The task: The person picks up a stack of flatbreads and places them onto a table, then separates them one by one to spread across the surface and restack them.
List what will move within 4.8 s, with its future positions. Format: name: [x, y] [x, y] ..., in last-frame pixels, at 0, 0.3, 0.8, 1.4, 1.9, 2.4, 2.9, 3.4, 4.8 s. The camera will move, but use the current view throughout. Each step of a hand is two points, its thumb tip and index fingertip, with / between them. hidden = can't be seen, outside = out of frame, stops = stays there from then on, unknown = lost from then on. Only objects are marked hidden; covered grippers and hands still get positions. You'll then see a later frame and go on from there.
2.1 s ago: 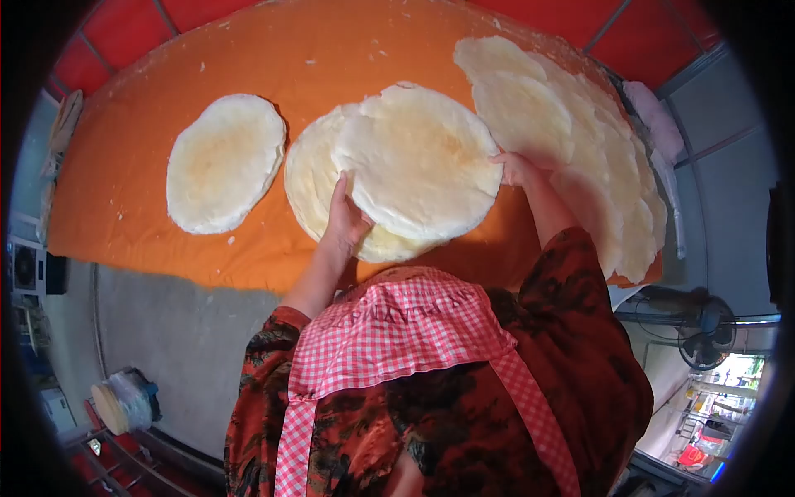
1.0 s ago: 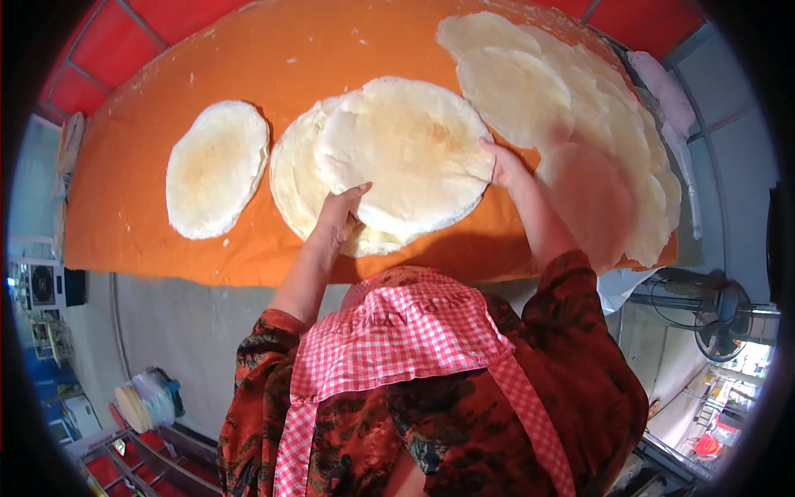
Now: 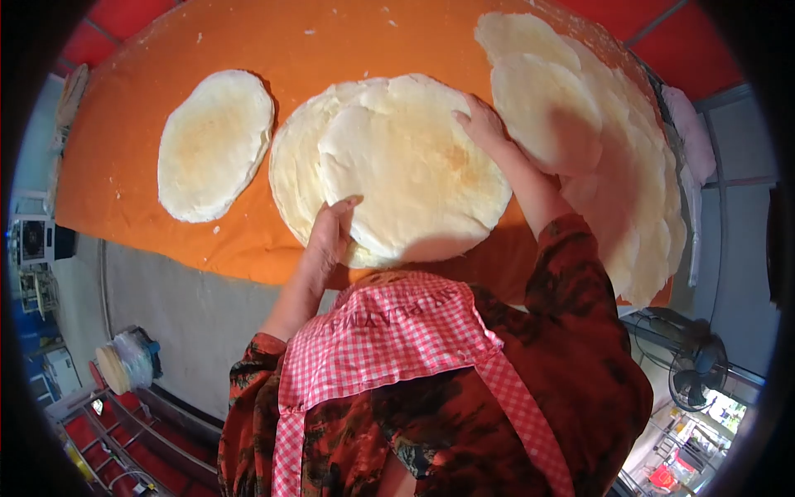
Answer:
stack of round flatbreads with a browned spot: [414, 168] [411, 170] [420, 164] [415, 175] [205, 140] [192, 153] [188, 154] [177, 142] [200, 178]
left hand: [350, 201]/[361, 197] [355, 202]/[353, 195] [353, 179]/[358, 177] [346, 176]/[350, 173] [163, 155]/[168, 132] [165, 189]/[171, 181] [164, 186]/[168, 181] [147, 162]/[150, 158] [148, 148]/[172, 142]
right hand: [456, 111]/[466, 90] [459, 116]/[470, 93] [511, 208]/[490, 216] [493, 182]/[493, 166] [312, 66]/[332, 35] [251, 122]/[257, 110] [253, 113]/[258, 100] [152, 219]/[164, 204] [244, 216]/[254, 209]

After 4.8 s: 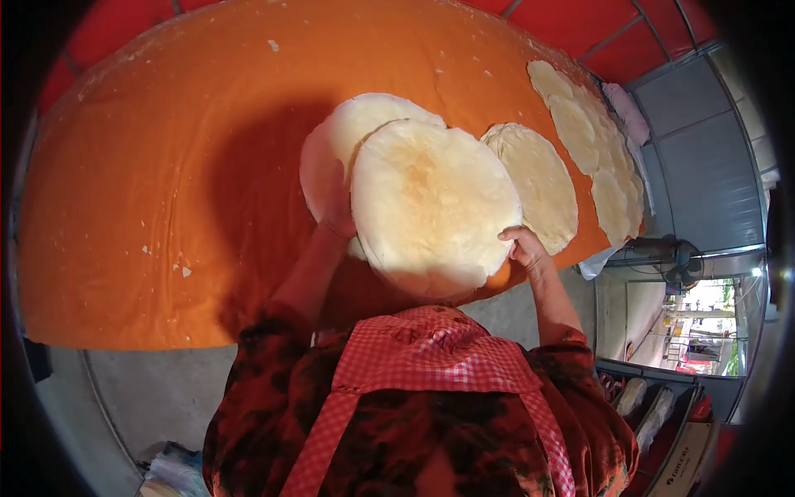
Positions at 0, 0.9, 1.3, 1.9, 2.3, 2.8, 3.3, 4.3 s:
stack of round flatbreads with a browned spot: [435, 206] [389, 154] [373, 179] [385, 182] [384, 187] [390, 186] [396, 188] [396, 188]
left hand: [351, 168]/[380, 163] [353, 196]/[347, 188] [351, 231]/[348, 228] [373, 244]/[338, 240] [381, 247]/[337, 237] [328, 142]/[301, 134] [370, 145]/[357, 114] [414, 191]/[403, 153]
right hand: [503, 233]/[497, 227] [474, 126]/[470, 118] [448, 143]/[446, 134] [445, 109]/[445, 102] [378, 98]/[372, 98] [357, 101]/[350, 90] [401, 113]/[395, 86] [447, 183]/[445, 154]

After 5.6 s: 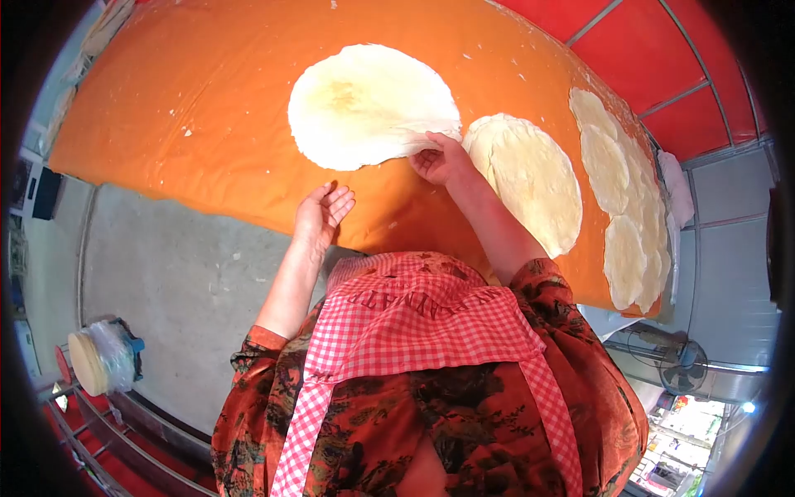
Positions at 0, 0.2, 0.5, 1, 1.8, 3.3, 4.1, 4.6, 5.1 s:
stack of round flatbreads with a browned spot: [373, 107] [373, 118] stops
bunch of thin pale flatbreads: [524, 184] [524, 184] [524, 184] [538, 191] [550, 185] [550, 183] [550, 184] [553, 183] [568, 169]
left hand: [324, 185]/[333, 187] [329, 182]/[339, 183] [356, 208]/[364, 211] [516, 231]/[521, 214] [505, 203]/[495, 189] [500, 200]/[491, 192] [515, 207]/[510, 196] [517, 201]/[511, 196] [511, 204]/[506, 198]
right hand: [424, 137]/[419, 141] [421, 161]/[418, 165] [466, 187]/[472, 188] [522, 211]/[520, 208] [540, 221]/[534, 215] [537, 208]/[533, 206] [540, 209]/[537, 206] [533, 210]/[534, 204] [583, 165]/[578, 160]

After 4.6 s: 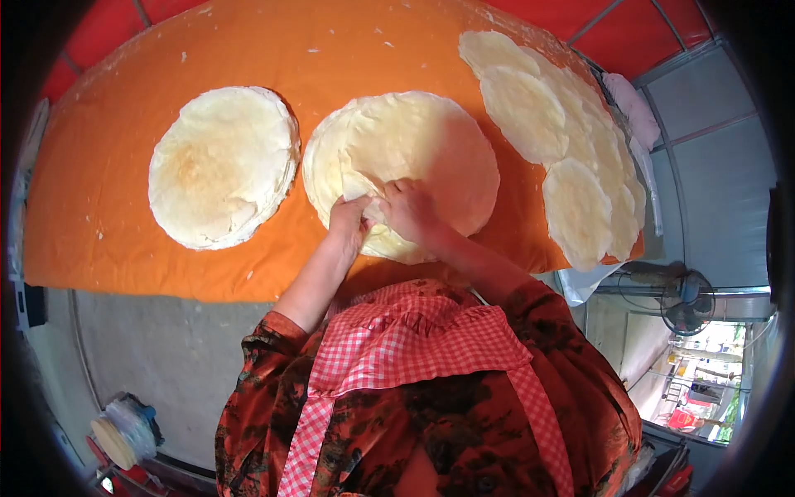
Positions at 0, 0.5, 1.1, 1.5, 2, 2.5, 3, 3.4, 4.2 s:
bunch of thin pale flatbreads: [415, 157] [439, 131] [469, 77] [495, 73] [427, 137] [406, 160] [419, 129] [395, 156] [385, 167]
left hand: [372, 194]/[366, 189] [370, 199]/[364, 192] [367, 202]/[363, 198] [364, 199]/[360, 199] [357, 195]/[360, 201] [359, 194]/[365, 198] [313, 190]/[311, 182] [321, 193]/[314, 180] [349, 203]/[348, 192]
right hand: [390, 199]/[392, 191] [449, 121]/[443, 116] [500, 61]/[494, 58] [538, 35]/[526, 27] [416, 175]/[409, 167] [386, 217]/[388, 204] [397, 161]/[390, 146] [362, 185]/[351, 173] [397, 160]/[388, 148]

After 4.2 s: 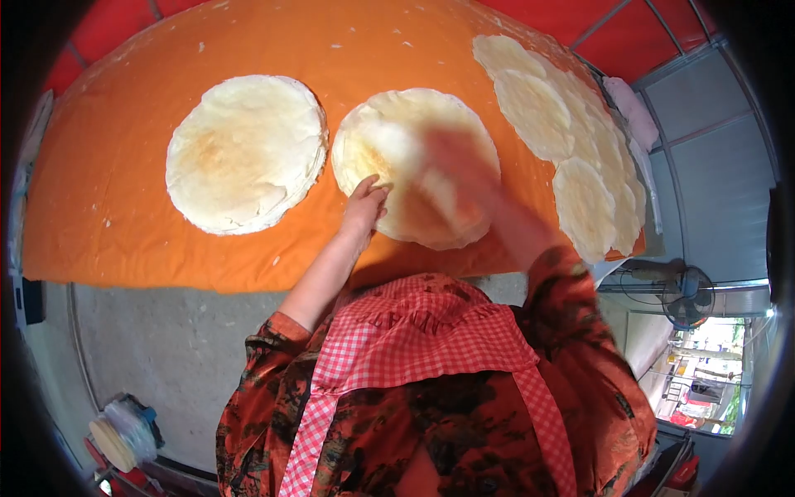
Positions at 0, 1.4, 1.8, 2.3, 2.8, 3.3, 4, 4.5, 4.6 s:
bunch of thin pale flatbreads: [420, 154] [458, 118] [431, 150] [435, 151] [436, 157] [469, 124] [434, 153] stops
left hand: [382, 188]/[379, 180] [369, 185]/[364, 171] [343, 177]/[339, 164] [374, 229]/[372, 225] [387, 215]/[389, 214] [387, 209]/[390, 206] [401, 214]/[399, 194] stops
right hand: [432, 147]/[422, 137] [475, 89]/[463, 81] [408, 178]/[410, 181] [417, 187]/[403, 178] [417, 211]/[407, 197] [487, 98]/[474, 92] [419, 223]/[421, 200] [421, 207]/[417, 195] [427, 207]/[421, 199]

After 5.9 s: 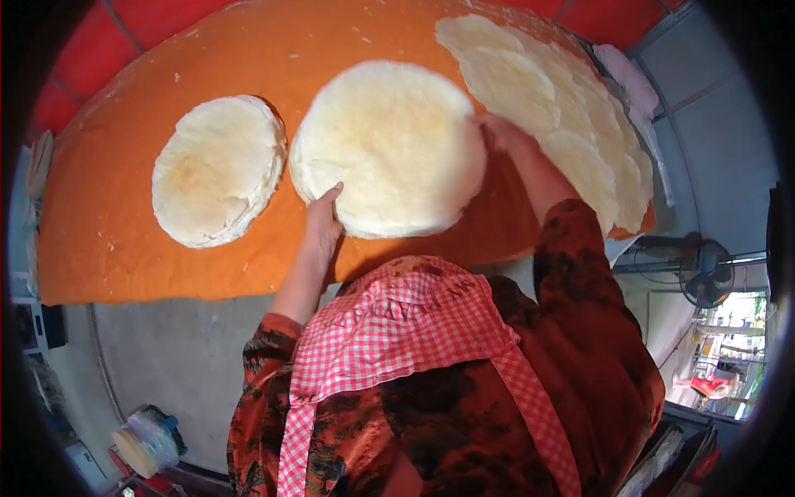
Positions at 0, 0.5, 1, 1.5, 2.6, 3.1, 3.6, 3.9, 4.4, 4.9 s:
left hand: [340, 182]/[342, 177] [346, 189]/[339, 181] [347, 189]/[343, 180] [343, 188]/[342, 184] [347, 188]/[341, 187] [340, 180]/[345, 178] [348, 183]/[349, 184] [350, 179]/[348, 179] [351, 179]/[354, 176] [335, 165]/[336, 158]
right hand: [467, 123]/[460, 126] [468, 155]/[474, 144] [434, 215]/[421, 199] [437, 223]/[426, 207] [461, 200]/[464, 207] [448, 146]/[443, 137] [452, 186]/[449, 179] [452, 184]/[449, 181] [457, 193]/[457, 177] [464, 173]/[456, 161]

